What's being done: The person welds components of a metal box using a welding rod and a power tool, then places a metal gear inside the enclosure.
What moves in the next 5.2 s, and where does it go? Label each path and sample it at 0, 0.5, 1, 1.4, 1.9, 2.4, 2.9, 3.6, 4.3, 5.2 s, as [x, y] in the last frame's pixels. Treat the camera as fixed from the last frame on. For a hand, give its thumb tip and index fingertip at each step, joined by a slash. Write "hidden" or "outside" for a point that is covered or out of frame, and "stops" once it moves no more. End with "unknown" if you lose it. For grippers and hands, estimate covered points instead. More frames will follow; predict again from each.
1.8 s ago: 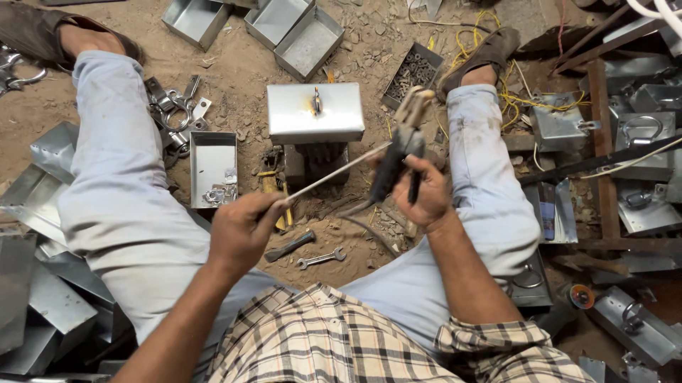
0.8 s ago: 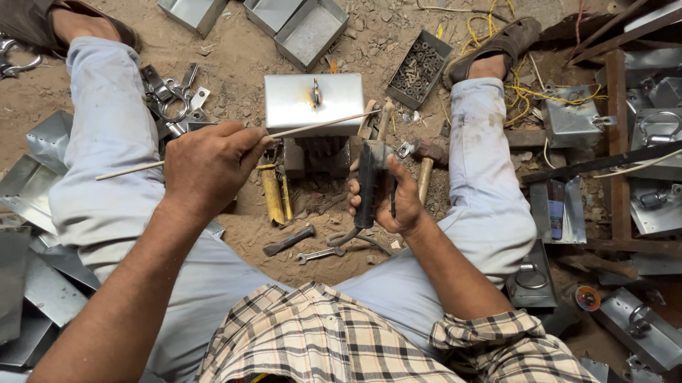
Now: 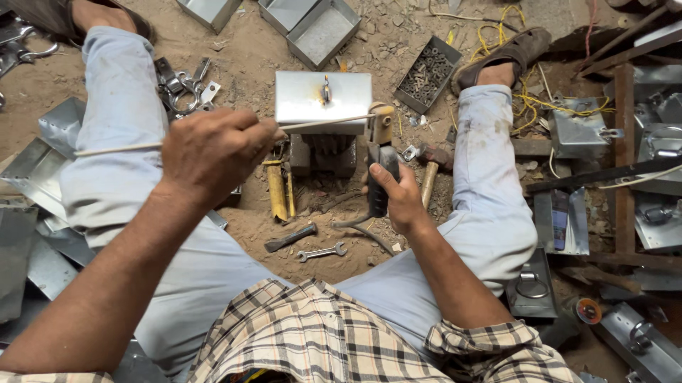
welding rod: [229, 135] [322, 72] [437, 84] [418, 81] [411, 116] [395, 132] [372, 156] [373, 152] [373, 156] [362, 166]
yellow and black electrode holder: [380, 160] [439, 174] [470, 190] [459, 188] [458, 240] [452, 261] [438, 272] [437, 271] [436, 273] [427, 274]
shiny metal box with a tab: [324, 101] [324, 101] [322, 103] [326, 106] [312, 104] [301, 109] [304, 111] stops
left hand: [278, 134]/[257, 137] [273, 122]/[260, 102] [256, 86]/[284, 106] [262, 87]/[290, 97] [253, 82]/[281, 92] [256, 97]/[275, 102] [261, 106]/[278, 113] stops
right hand: [374, 166]/[367, 166] [426, 198]/[418, 166] [446, 197]/[460, 182] [435, 194]/[449, 178] [427, 248]/[446, 224] [416, 271]/[439, 241] [397, 284]/[419, 258] [394, 282]/[419, 259] [395, 285]/[419, 262] [389, 287]/[411, 263]

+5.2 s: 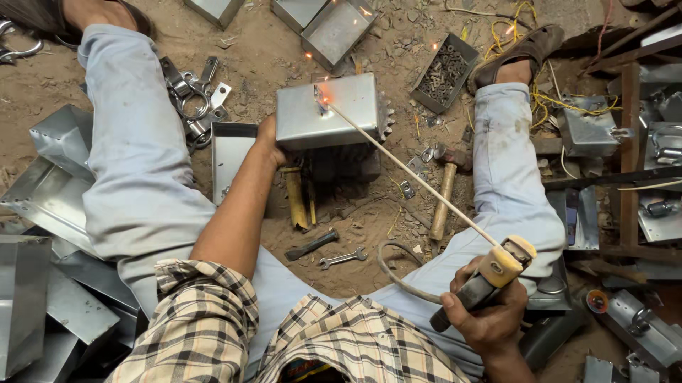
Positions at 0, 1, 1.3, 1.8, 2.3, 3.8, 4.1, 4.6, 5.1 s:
welding rod: [412, 176] [410, 177] [411, 179] [437, 169] [441, 170] [451, 172] [449, 174] [451, 174] [479, 167]
yellow and black electrode holder: [485, 283] [479, 286] [480, 285] [503, 288] [506, 287] [508, 293] [505, 292] [509, 292] [529, 299]
shiny metal box with a tab: [327, 111] [327, 109] [327, 108] [331, 109] [331, 111] [360, 99] stops
left hand: [288, 107]/[304, 110] [288, 106]/[301, 109] [279, 102]/[300, 106] [292, 106]/[309, 111] [291, 107]/[306, 109] [304, 117]/[320, 115] [305, 112]/[322, 105] [310, 110]/[332, 102] [303, 112]/[325, 103]
right hand: [446, 296]/[466, 272] [440, 295]/[461, 280] [439, 294]/[460, 284] [462, 295]/[485, 274] [464, 294]/[486, 273] [466, 296]/[491, 277] [463, 297]/[489, 278] [465, 296]/[491, 279] [483, 294]/[511, 278]

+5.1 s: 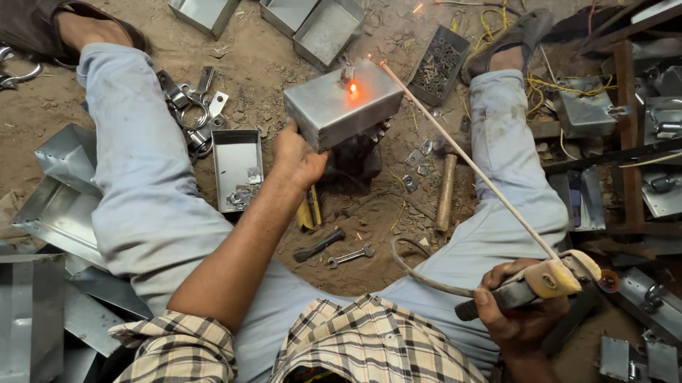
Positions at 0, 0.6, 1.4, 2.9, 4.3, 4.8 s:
welding rod: [469, 161] [499, 160] hidden [498, 186] [465, 191] [520, 164]
yellow and black electrode holder: [527, 290] [560, 295] [557, 307] [583, 307] [551, 303] [591, 289]
left hand: [291, 117]/[313, 106] [280, 90]/[306, 116] [303, 98]/[306, 122] [302, 96]/[314, 123] [303, 96]/[313, 116] [304, 95]/[312, 122]
right hand: [481, 288]/[508, 271] [505, 293]/[532, 277] [503, 317]/[530, 299] [514, 313]/[547, 292] [501, 316]/[523, 292] [534, 289]/[562, 283]

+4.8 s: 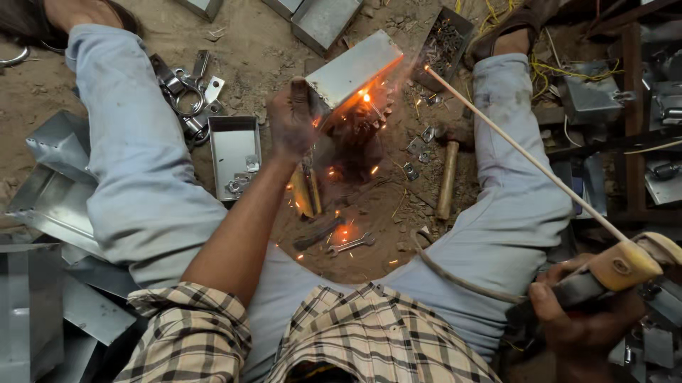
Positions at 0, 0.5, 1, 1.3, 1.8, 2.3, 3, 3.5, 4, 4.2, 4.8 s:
welding rod: [525, 152] [478, 110] [487, 106] [489, 105] [480, 107] [482, 68] [478, 81] [469, 89] [477, 88] [469, 86] [464, 93]
yellow and black electrode holder: [595, 280] [506, 209] [508, 203] [510, 204] [506, 203] [510, 166] [506, 170] [500, 174] [504, 176] [500, 174] [496, 177]
left hand: [301, 80]/[309, 109] [295, 82]/[300, 110] [280, 67]/[311, 74] [289, 64]/[307, 74] [253, 66]/[262, 80] [176, 90]/[183, 93] outside [157, 191]/[152, 185] [248, 178]/[243, 165] [252, 186]/[250, 178] [254, 183]/[254, 172]
right hand: [536, 280]/[565, 273] [475, 214]/[500, 204] [477, 207]/[497, 199] [477, 207]/[499, 198] [474, 207]/[494, 198] [480, 172]/[492, 167] [484, 173]/[492, 168] [475, 176]/[488, 171] [478, 179]/[494, 172] [474, 179]/[489, 172] [471, 183]/[486, 176]

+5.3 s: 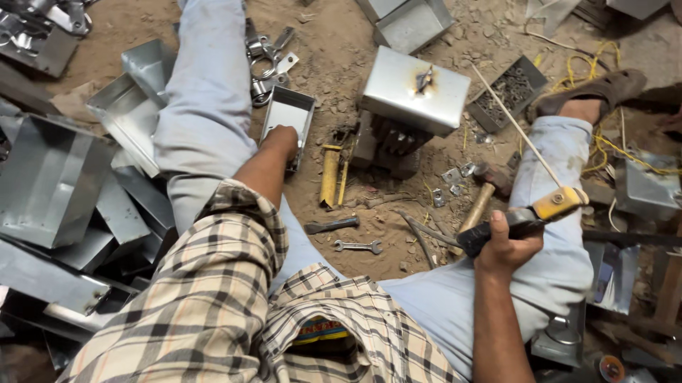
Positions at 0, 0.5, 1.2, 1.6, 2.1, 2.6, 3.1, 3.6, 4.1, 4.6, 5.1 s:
welding rod: [517, 127] [516, 128] [520, 122] [516, 122] [515, 121] [518, 121] [516, 121] [516, 121] [517, 122] [519, 122] [547, 120]
yellow and black electrode holder: [525, 218] [522, 220] [526, 214] [523, 213] [522, 213] [526, 214] [524, 213] [524, 213] [524, 214] [526, 214] [540, 234]
left hand: [289, 149]/[289, 144] [297, 113]/[295, 109] [370, 106]/[378, 98] [387, 121]/[388, 104] [382, 116]/[384, 99] [381, 130]/[385, 103] [390, 131]/[394, 104] [379, 108]/[390, 109] [375, 116]/[381, 97] [379, 109]/[373, 107] [377, 112]/[371, 107]
right hand: [497, 213]/[513, 213] [496, 214]/[513, 214] [498, 211]/[515, 211] [495, 209]/[511, 210] [495, 209]/[512, 209] [495, 210]/[513, 210] [495, 210]/[512, 210] [494, 210]/[511, 209] [495, 210]/[511, 210] [496, 210]/[512, 211] [506, 227]/[529, 221]

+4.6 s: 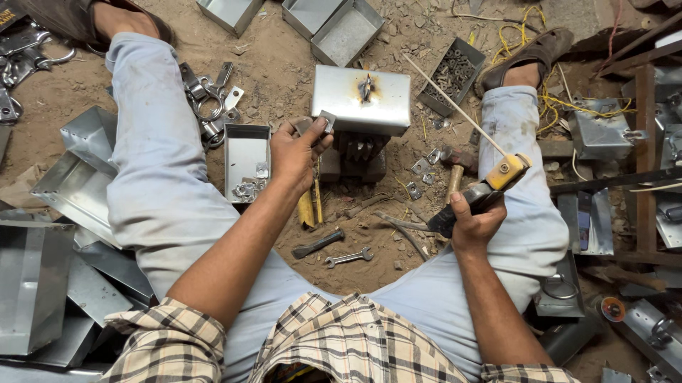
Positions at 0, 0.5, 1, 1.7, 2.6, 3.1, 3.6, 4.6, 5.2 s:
welding rod: [456, 105] [479, 100] [446, 140] [421, 142] [425, 138] [414, 145] stops
yellow and black electrode holder: [484, 191] [499, 209] [518, 259] [525, 242] [530, 238] [518, 242] stops
left hand: [321, 123]/[315, 121] [319, 126]/[313, 121] [318, 128]/[309, 125] [323, 128]/[302, 131] [324, 128]/[303, 132] [324, 129]/[307, 132] [323, 129]/[305, 131] [326, 129]/[303, 134] [321, 134]/[313, 126]
right hand: [455, 194]/[471, 190] [467, 210]/[487, 198] [474, 269]/[494, 246] [478, 270]/[506, 240] [481, 264]/[508, 238] [473, 269]/[502, 237] [474, 270]/[501, 241] [479, 265]/[505, 235] [477, 269]/[499, 248]

